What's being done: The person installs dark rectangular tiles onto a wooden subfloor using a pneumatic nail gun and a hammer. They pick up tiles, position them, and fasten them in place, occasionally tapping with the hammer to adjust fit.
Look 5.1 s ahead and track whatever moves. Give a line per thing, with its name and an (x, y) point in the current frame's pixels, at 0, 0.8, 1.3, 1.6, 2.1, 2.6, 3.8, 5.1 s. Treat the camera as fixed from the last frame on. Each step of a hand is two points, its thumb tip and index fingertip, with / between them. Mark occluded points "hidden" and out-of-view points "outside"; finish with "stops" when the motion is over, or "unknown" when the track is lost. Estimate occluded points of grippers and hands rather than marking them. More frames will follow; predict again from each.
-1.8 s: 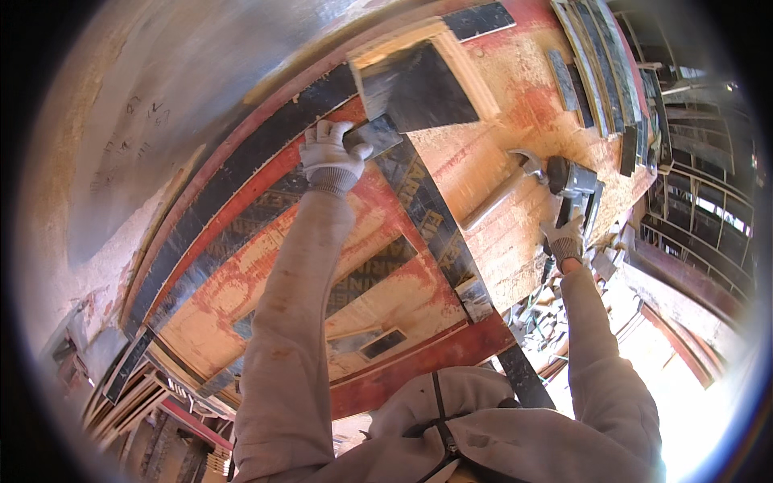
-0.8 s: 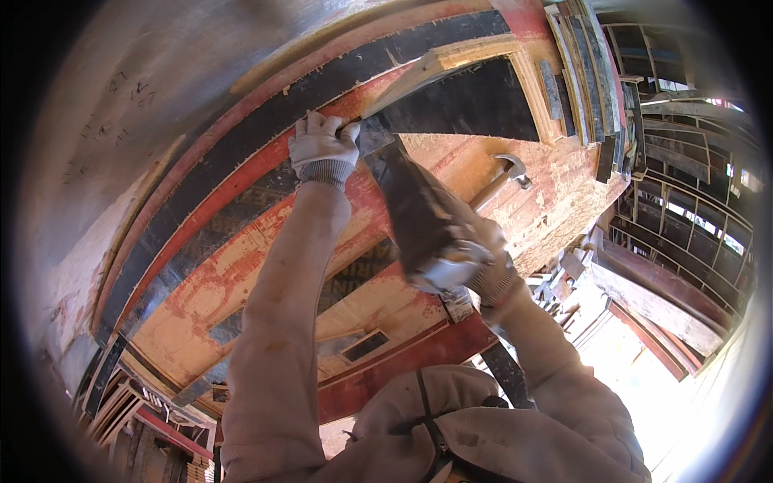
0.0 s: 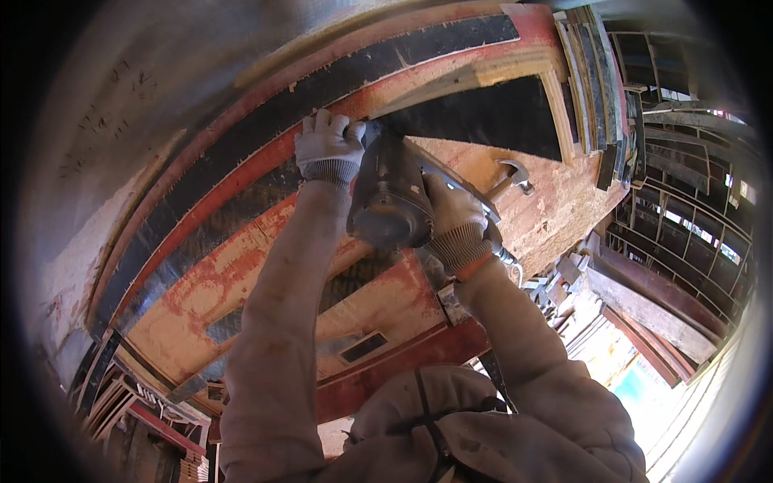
black pneumatic nail gun: (399, 197) (407, 201) (415, 200) (434, 194) (477, 205) (462, 190) (471, 210) (410, 203)
left hand: (357, 124)/(345, 125) (355, 146)/(339, 125) (328, 183)/(311, 147) (325, 186)/(309, 151) (324, 188)/(307, 152) (322, 189)/(307, 151) (330, 185)/(306, 150) (325, 182)/(308, 149)
right hand: (427, 204)/(433, 181) (422, 209)/(426, 185) (414, 216)/(418, 185) (405, 219)/(414, 219) (470, 220)/(469, 225) (503, 155)/(494, 152) (470, 223)/(485, 242) (391, 233)/(397, 249)

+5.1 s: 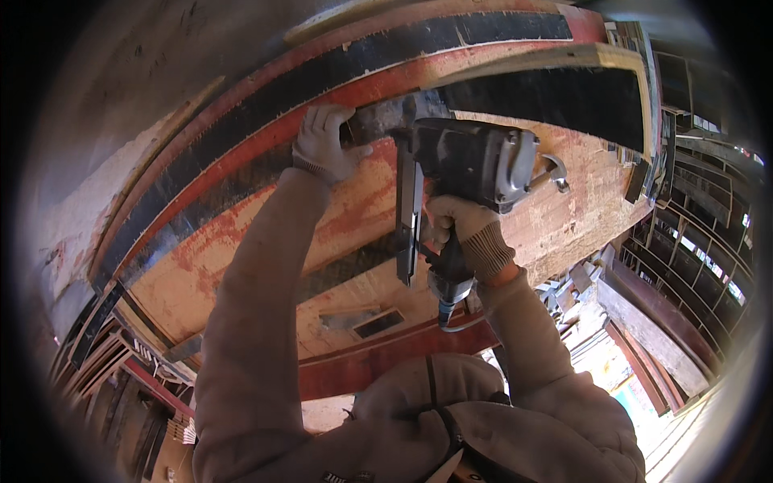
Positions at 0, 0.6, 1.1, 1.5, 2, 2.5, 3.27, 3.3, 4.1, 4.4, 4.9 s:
black pneumatic nail gun: (457, 179) (538, 267) (512, 257) (493, 241) (470, 226) (481, 233) (487, 238) (488, 238) (484, 239) (479, 236) (482, 232)
small glossy dark tile: (348, 319) (358, 311) (376, 201) (428, 110) (439, 120) (426, 109) (453, 141) (452, 139) (431, 114) stops
left hand: (365, 148)/(354, 111) (357, 316)/(354, 297) (373, 202)/(363, 185) (421, 110)/(407, 91) (434, 117)/(423, 82) (431, 125)/(396, 88) (438, 141)/(436, 111) (432, 140)/(429, 113) (434, 109)/(398, 83) (434, 103)/(405, 84) (442, 105)/(403, 69)
right hand: (433, 207)/(438, 223) (517, 265)/(524, 288) (488, 276)/(495, 299) (470, 258)/(477, 283) (442, 225)/(443, 247) (459, 232)/(457, 254) (464, 236)/(466, 259) (465, 237)/(466, 260) (458, 244)/(462, 265) (452, 238)/(457, 262) (453, 235)/(455, 258)

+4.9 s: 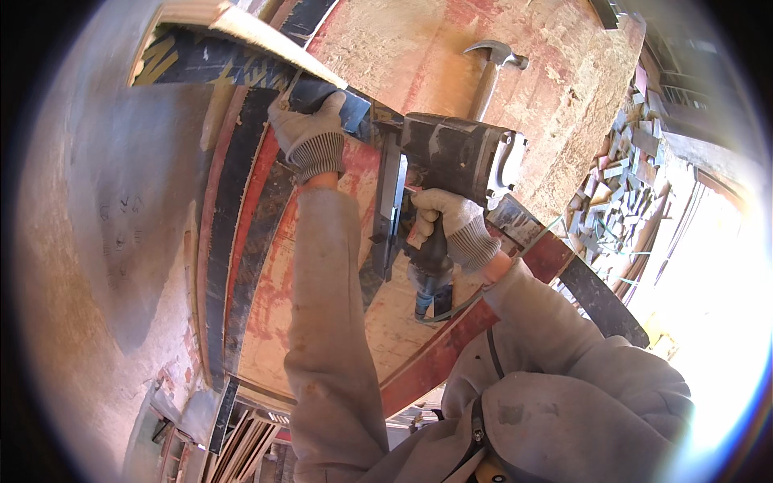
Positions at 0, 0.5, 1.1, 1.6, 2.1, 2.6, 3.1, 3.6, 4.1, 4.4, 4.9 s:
black pneumatic nail gun: (443, 171) (430, 158) (432, 156) (437, 160) (438, 166) (396, 148) (394, 145) (497, 183) hidden (724, 152) (616, 167)
small black rectangular tile: (443, 301) (443, 301) (443, 301) (443, 301) (443, 301) (443, 301) (443, 301) (443, 301) (438, 277) (502, 225) (516, 225)
left hand: (338, 94)/(287, 98) (341, 89)/(292, 91) (342, 93)/(287, 91) (341, 95)/(281, 90) (341, 93)/(291, 89) (170, 34)/(192, 26) (182, 34)/(226, 5) (309, 178)/(280, 174) (444, 280)/(425, 279) (491, 221)/(493, 231) (514, 226)/(511, 243)
right hand: (417, 195)/(432, 214) (400, 176)/(410, 192) (400, 175)/(413, 191) (404, 180)/(417, 197) (407, 186)/(423, 204) (355, 186)/(378, 206) (349, 189)/(358, 200) (442, 227)/(437, 251) unknown

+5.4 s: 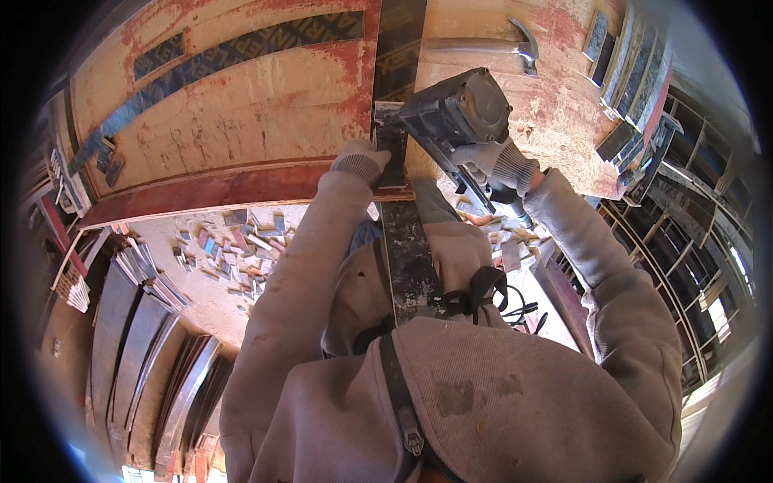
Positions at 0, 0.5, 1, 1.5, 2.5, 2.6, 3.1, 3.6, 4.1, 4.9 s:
black pneumatic nail gun: (459, 123) (453, 115) (458, 111) (470, 117) (478, 126) (495, 134) (492, 202) (263, 227) (165, 159) (74, 179)
dark tile with yellow lettering: (158, 56) (158, 56) (158, 56) (158, 56) (158, 56) (158, 56) (158, 56) (158, 56) (158, 56) (65, 105)
left hand: (389, 153)/(373, 157) (388, 154)/(373, 154) (386, 155)/(373, 154) (390, 252)/(392, 226) (426, 278)/(427, 260) (427, 276)/(428, 259) (219, 216)/(198, 204) (122, 192)/(123, 191) (133, 216)/(131, 206) (78, 94)/(72, 94)
right hand: (463, 167)/(457, 168) (455, 154)/(467, 158) (463, 149)/(477, 147) (479, 159)/(495, 156) (494, 168)/(498, 168) (507, 174)/(511, 175) (468, 236)/(467, 234) (245, 256)/(250, 237) (173, 175)/(177, 154) (81, 110)/(77, 91)

